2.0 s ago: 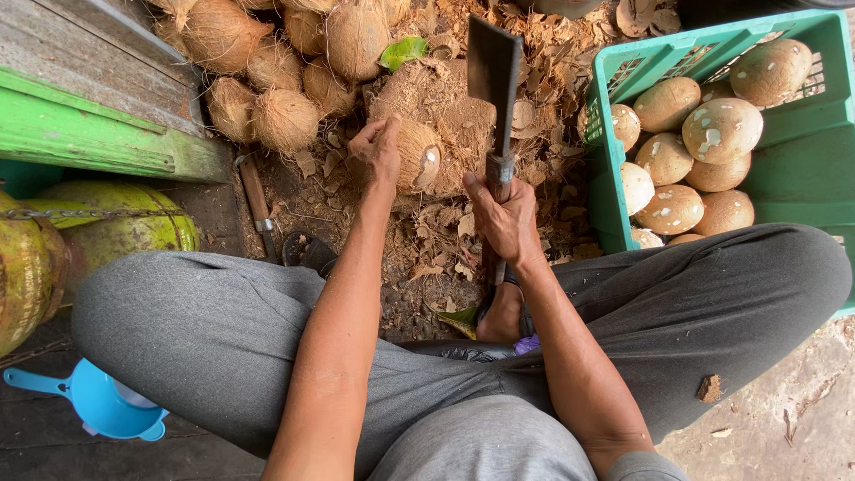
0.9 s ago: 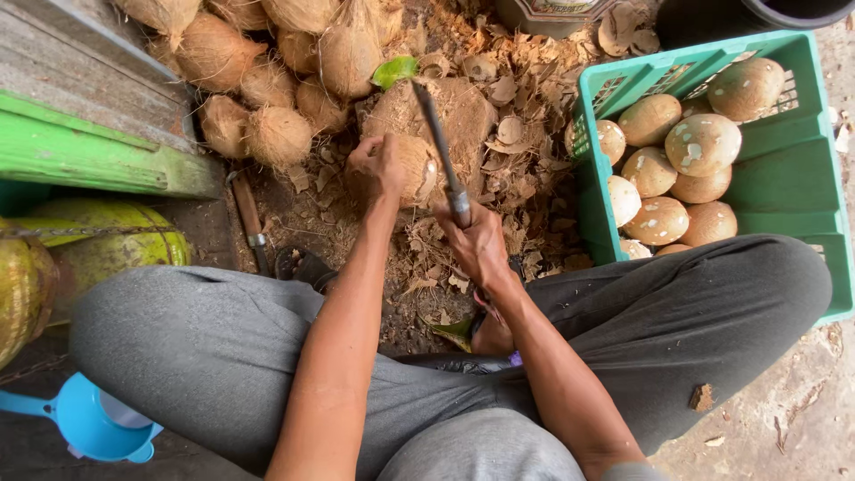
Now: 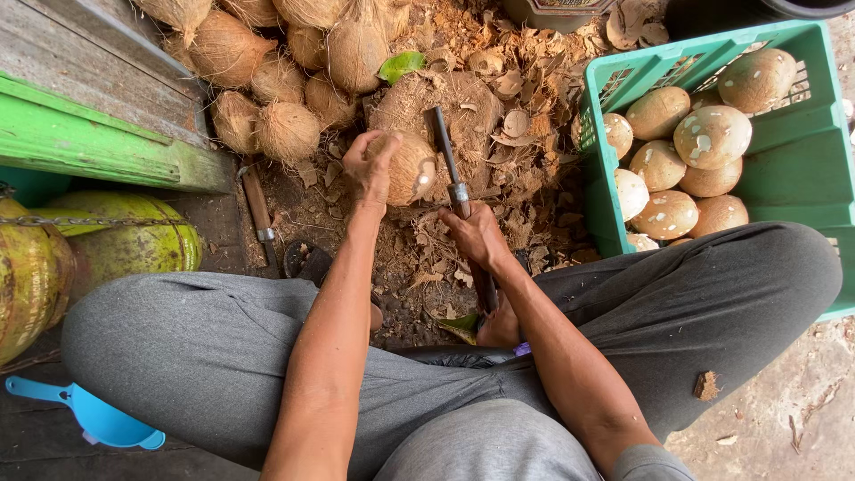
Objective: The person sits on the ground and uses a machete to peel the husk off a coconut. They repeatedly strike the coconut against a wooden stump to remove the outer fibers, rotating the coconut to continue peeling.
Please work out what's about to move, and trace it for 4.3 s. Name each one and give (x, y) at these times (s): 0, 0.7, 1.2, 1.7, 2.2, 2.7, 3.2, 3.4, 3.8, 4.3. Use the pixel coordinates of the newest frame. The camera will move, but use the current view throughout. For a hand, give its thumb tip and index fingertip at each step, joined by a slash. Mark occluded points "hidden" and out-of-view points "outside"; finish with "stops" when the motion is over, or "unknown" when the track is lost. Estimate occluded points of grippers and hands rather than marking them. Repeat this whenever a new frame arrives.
machete with dark handle: (457, 187) (467, 178) (482, 165) (470, 166) (459, 180) (469, 181) (464, 199) (493, 170) (470, 189) (472, 183)
left hand: (398, 140)/(385, 137) (380, 123)/(384, 132) (387, 134)/(386, 144) (388, 123)/(384, 139) (390, 132)/(382, 148) (421, 178)/(403, 137) (388, 136)/(392, 153) (393, 135)/(390, 159) (389, 134)/(392, 152) (407, 149)/(400, 153)
right hand: (443, 213)/(452, 229) (446, 201)/(457, 223) (455, 193)/(466, 220) (455, 192)/(466, 211) (443, 206)/(456, 217) (455, 205)/(468, 217) (451, 214)/(466, 237) (470, 203)/(473, 224) (455, 210)/(465, 230) (452, 212)/(468, 234)

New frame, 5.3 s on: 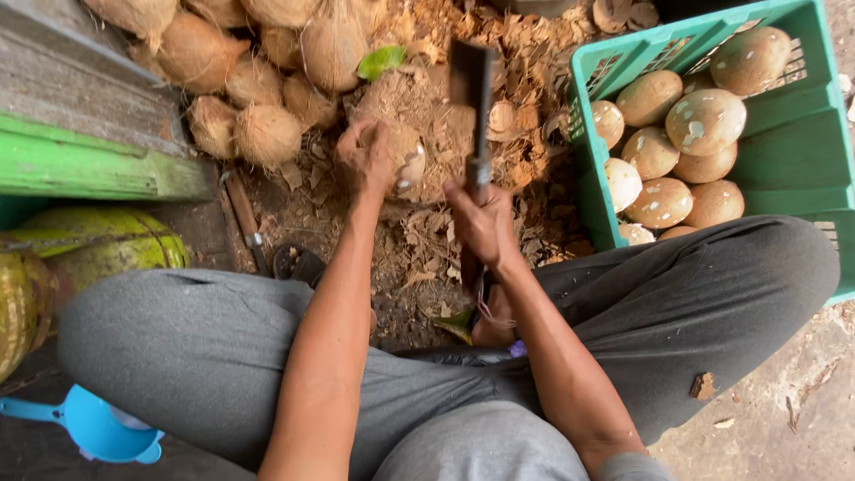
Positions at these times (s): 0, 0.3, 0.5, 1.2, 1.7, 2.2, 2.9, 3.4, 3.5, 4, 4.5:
machete with dark handle: (478, 160) (456, 184) (482, 152) (449, 184) (458, 182) (453, 187) (479, 153) (448, 195) (446, 193) (490, 153) (490, 169)
left hand: (381, 119)/(381, 130) (378, 123)/(379, 132) (379, 147)/(374, 145) (384, 137)/(370, 131) (395, 127)/(382, 128) (394, 133)/(378, 135) (390, 142)/(376, 132) (389, 134)/(358, 127) (406, 141)/(363, 126) (380, 127)/(382, 129) (378, 141)/(382, 135)
right hand: (454, 186)/(467, 214) (438, 208)/(445, 226) (454, 192)/(466, 217) (436, 214)/(441, 226) (441, 209)/(455, 227) (439, 208)/(450, 227) (455, 187)/(470, 214) (436, 225)/(444, 233) (433, 216)/(451, 226) (469, 184)/(477, 193) (461, 190)/(473, 219)

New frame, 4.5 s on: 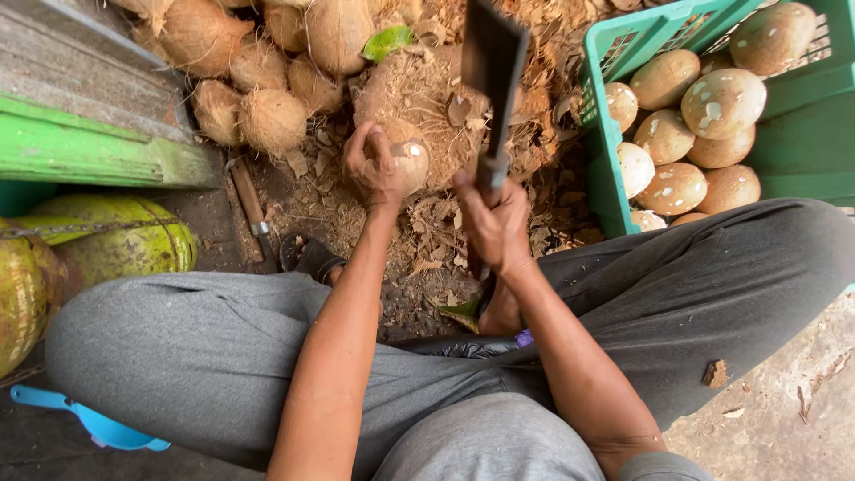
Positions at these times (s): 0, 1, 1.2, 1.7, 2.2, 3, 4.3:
partly peeled coconut: (393, 158) (388, 162) (394, 161) (394, 145) (400, 140) (387, 148) (386, 144)
machete with dark handle: (493, 158) (442, 185) (443, 187) (468, 151) (491, 143) (457, 173) (459, 170)
left hand: (378, 128)/(382, 122) (393, 133)/(372, 121) (385, 129)/(377, 112) (383, 119)/(382, 111) (386, 122)/(378, 108) (389, 123)/(369, 108) (378, 114)/(367, 114)
right hand: (463, 180)/(475, 210) (432, 198)/(447, 222) (436, 201)/(441, 213) (450, 178)/(463, 204) (457, 172)/(467, 201) (442, 192)/(455, 206) (446, 201)/(452, 204)

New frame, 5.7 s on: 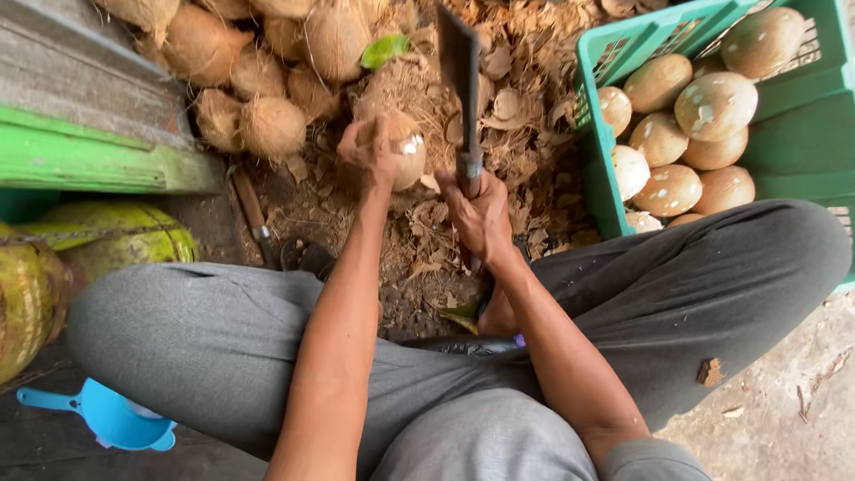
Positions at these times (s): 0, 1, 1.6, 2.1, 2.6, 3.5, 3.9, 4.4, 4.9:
partly peeled coconut: (390, 152) (395, 167) (394, 162) (394, 159) (388, 164) (388, 169) (390, 165) (394, 174) (386, 163)
machete with dark handle: (470, 154) (487, 161) (447, 187) (465, 169) (462, 184) (442, 193) (458, 176) (451, 202) (466, 164)
right hand: (444, 191)/(454, 212) (464, 188)/(473, 208) (439, 209)/(449, 230) (450, 198)/(461, 219) (448, 215)/(459, 226) (427, 216)/(440, 242) (442, 204)/(443, 218) (443, 225)/(449, 239) (448, 195)/(461, 219)

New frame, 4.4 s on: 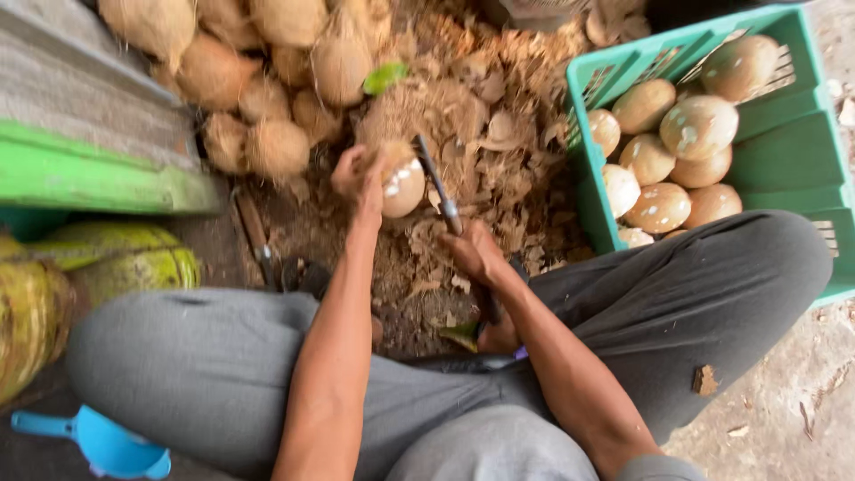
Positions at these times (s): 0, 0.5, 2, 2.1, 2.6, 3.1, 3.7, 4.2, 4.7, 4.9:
partly peeled coconut: (391, 179) (383, 169) (382, 168) (379, 170) (387, 170) (381, 181) (375, 183) (375, 167) (385, 171) (389, 167)
machete with dark handle: (448, 206) (462, 168) (444, 190) (443, 190) (442, 190) (442, 206) (440, 205) (434, 192) (476, 157) (452, 191)
left hand: (379, 150)/(366, 142) (375, 138)/(372, 140) (375, 151)/(363, 138) (375, 152)/(361, 139) (377, 144)/(361, 145) (360, 141)/(358, 147) (354, 146)/(353, 153) (347, 150)/(341, 154) (361, 133)/(369, 153) (373, 132)/(375, 139)
right hand: (440, 229)/(447, 242) (444, 199)/(458, 222) (434, 214)/(449, 226) (433, 218)/(446, 225) (433, 214)/(447, 230) (434, 222)/(450, 235) (430, 227)/(435, 235) (421, 221)/(428, 229) (455, 190)/(464, 203) (437, 216)/(452, 230)

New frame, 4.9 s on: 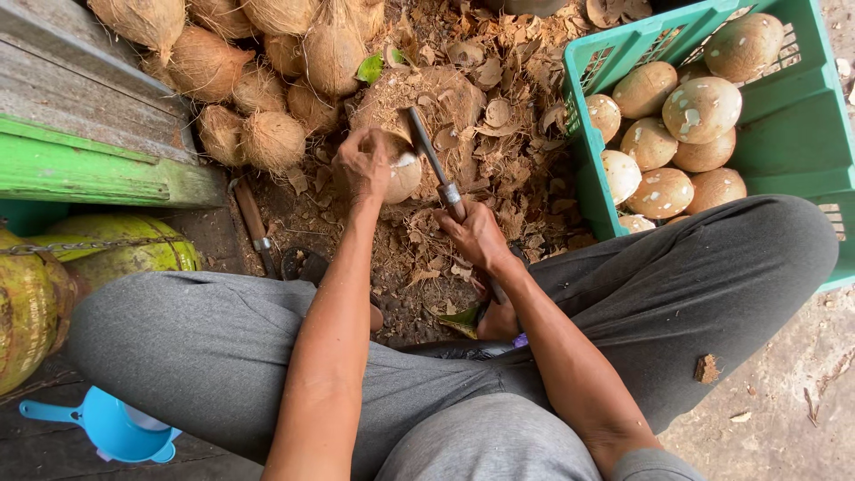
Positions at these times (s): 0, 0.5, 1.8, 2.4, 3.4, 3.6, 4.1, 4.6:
partly peeled coconut: (387, 166) (388, 171) (373, 181) (380, 186) (388, 166) (370, 178) stops
machete with dark handle: (449, 188) (448, 185) (436, 190) (440, 208) (442, 188) (445, 176) (440, 182) (434, 200)
left hand: (371, 132)/(374, 138) (375, 129)/(377, 144) (355, 150)/(360, 165) (369, 145)/(358, 151) (411, 156)/(375, 148) (365, 159)/(351, 161) (358, 155)/(349, 161) (343, 151)/(341, 157)
right hand: (435, 213)/(450, 227) (437, 207)/(444, 227) (425, 211)/(440, 230) (434, 224)/(445, 238) (424, 214)/(437, 226) (428, 205)/(444, 218) (426, 209)/(431, 222) (424, 233)/(433, 244)

